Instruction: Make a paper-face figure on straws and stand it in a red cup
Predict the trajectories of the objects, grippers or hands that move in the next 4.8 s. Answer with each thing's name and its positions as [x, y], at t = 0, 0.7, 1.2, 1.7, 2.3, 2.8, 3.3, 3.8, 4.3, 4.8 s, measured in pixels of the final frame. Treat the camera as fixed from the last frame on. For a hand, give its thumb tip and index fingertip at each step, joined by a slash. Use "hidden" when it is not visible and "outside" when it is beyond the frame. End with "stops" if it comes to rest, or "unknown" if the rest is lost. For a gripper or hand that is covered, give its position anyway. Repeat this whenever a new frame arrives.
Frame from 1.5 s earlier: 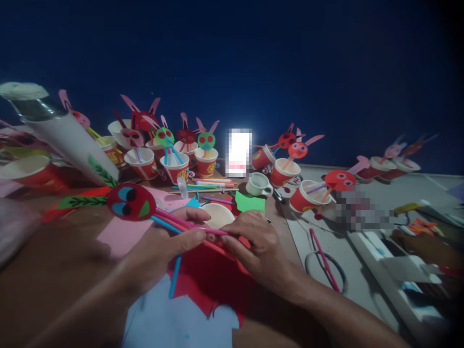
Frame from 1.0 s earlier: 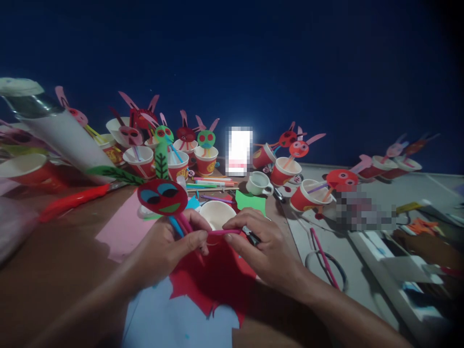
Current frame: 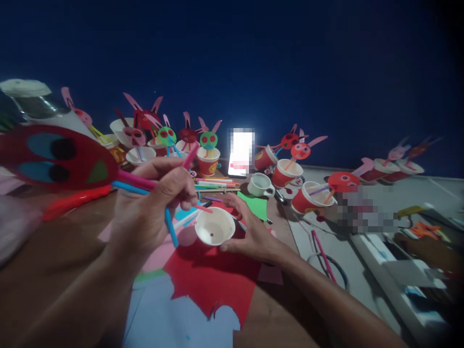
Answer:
red paper face with green leaf ears on pink and blue straws: [62, 159] [185, 224] [182, 224] [167, 229] [179, 221] [184, 218] [190, 211] [178, 205] [175, 203] [176, 200]
red paper cup with white interior: [215, 228] [225, 228] [229, 226] [231, 230] [232, 226] [232, 225] [228, 227] [225, 225] [223, 221] [221, 222]
left hand: [188, 176]/[188, 172] [223, 221]/[227, 220] [227, 220]/[232, 227] [227, 225]/[230, 229] [227, 225]/[228, 229] [227, 221]/[232, 229] [226, 223]/[228, 227] [227, 219]/[229, 227] [224, 218]/[226, 221] [221, 216]/[222, 219]
right hand: [220, 250]/[229, 193] [222, 244]/[223, 205] [228, 242]/[235, 198] [229, 250]/[239, 200] [231, 243]/[240, 197] [232, 239]/[239, 197] [229, 242]/[236, 202] [228, 240]/[238, 201] [227, 233]/[233, 214] [238, 220]/[231, 217]

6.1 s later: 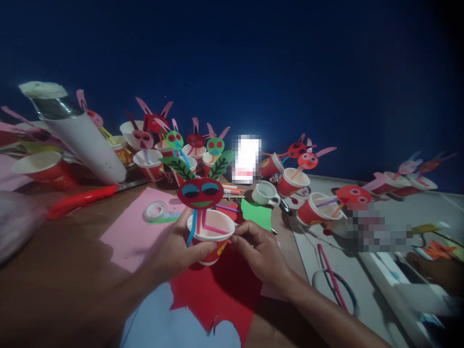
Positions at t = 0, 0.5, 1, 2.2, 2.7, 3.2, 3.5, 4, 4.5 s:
red paper face with green leaf ears on pink and blue straws: [201, 194] [212, 190] hidden [262, 276] [277, 297] [290, 266] [285, 276] [281, 282] hidden
red paper cup with white interior: [211, 238] [208, 238] hidden [212, 257] [212, 258] [214, 265] stops
right hand: [233, 237]/[232, 240] [234, 238]/[237, 243] [233, 252]/[231, 225] [220, 276]/[217, 275] [220, 281]/[213, 279] [233, 259]/[231, 260] [231, 260]/[228, 262] [226, 265]/[222, 265] unknown

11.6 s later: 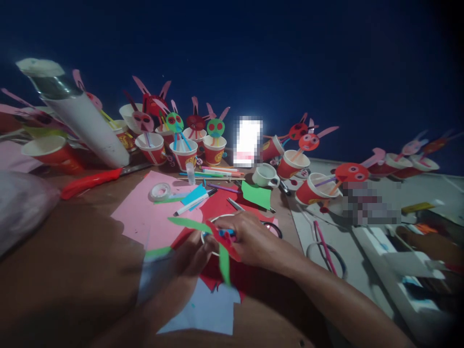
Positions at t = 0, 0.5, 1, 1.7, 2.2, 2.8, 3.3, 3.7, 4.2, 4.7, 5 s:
red paper face with green leaf ears on pink and blue straws: [224, 239] [242, 234] [250, 246] [273, 232] [276, 236] [275, 237] [271, 242] [276, 245] [277, 245] [276, 250] [277, 251]
red paper cup with white interior: [215, 242] [219, 235] [220, 237] [229, 235] [230, 234] [232, 236] stops
right hand: [216, 240]/[216, 245] [223, 232]/[222, 237] [226, 236]/[224, 240] [225, 233]/[226, 240] [228, 232]/[227, 241] [229, 235]/[227, 242] [227, 238]/[226, 244] [232, 239]/[228, 246] [231, 239]/[226, 244] [227, 244]/[231, 249] [229, 243]/[232, 248]

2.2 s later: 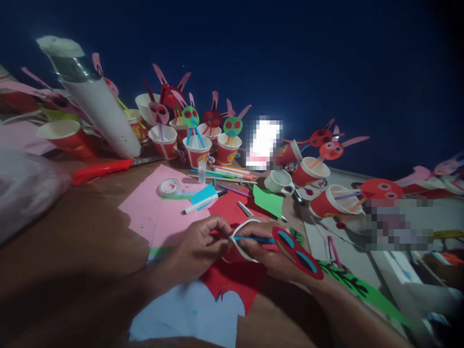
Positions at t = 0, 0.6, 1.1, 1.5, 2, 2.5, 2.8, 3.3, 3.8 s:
red paper face with green leaf ears on pink and blue straws: [296, 253] [295, 254] [289, 259] [294, 262] [295, 263] [296, 269] [296, 271] [290, 273] [290, 265]
left hand: [237, 242]/[228, 238] [244, 249]/[230, 240] [237, 247]/[231, 243] [238, 251]/[231, 243] [241, 253]/[231, 244] [235, 248]/[228, 244] [238, 251]/[230, 246] [234, 253]/[229, 250] [224, 240]/[224, 246]
right hand: [241, 241]/[238, 250] [242, 245]/[238, 251] [239, 247]/[237, 252] [243, 248]/[239, 256] [243, 248]/[238, 253] [239, 255]/[244, 260] [241, 253]/[245, 260] [248, 256]/[246, 264] [243, 252]/[241, 254]

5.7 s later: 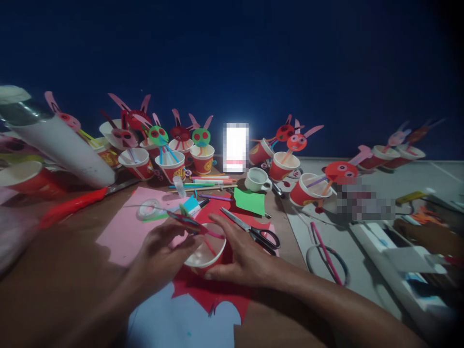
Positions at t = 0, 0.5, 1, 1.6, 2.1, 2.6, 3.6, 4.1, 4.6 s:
red paper face with green leaf ears on pink and blue straws: hidden [192, 238] [199, 248] [199, 250] [191, 244] [180, 245] [191, 233] [191, 236] [197, 242]
red paper cup with white interior: [206, 250] [207, 262] [206, 263] [207, 263] [206, 266] [207, 263] [207, 265] [204, 265] [202, 270]
right hand: [206, 281]/[208, 216] [208, 292]/[213, 226] [207, 287]/[213, 228] [208, 288]/[211, 231] [230, 284]/[220, 227] [227, 250]/[219, 247] [230, 244]/[226, 249] [230, 244]/[226, 250] [225, 275]/[211, 240]

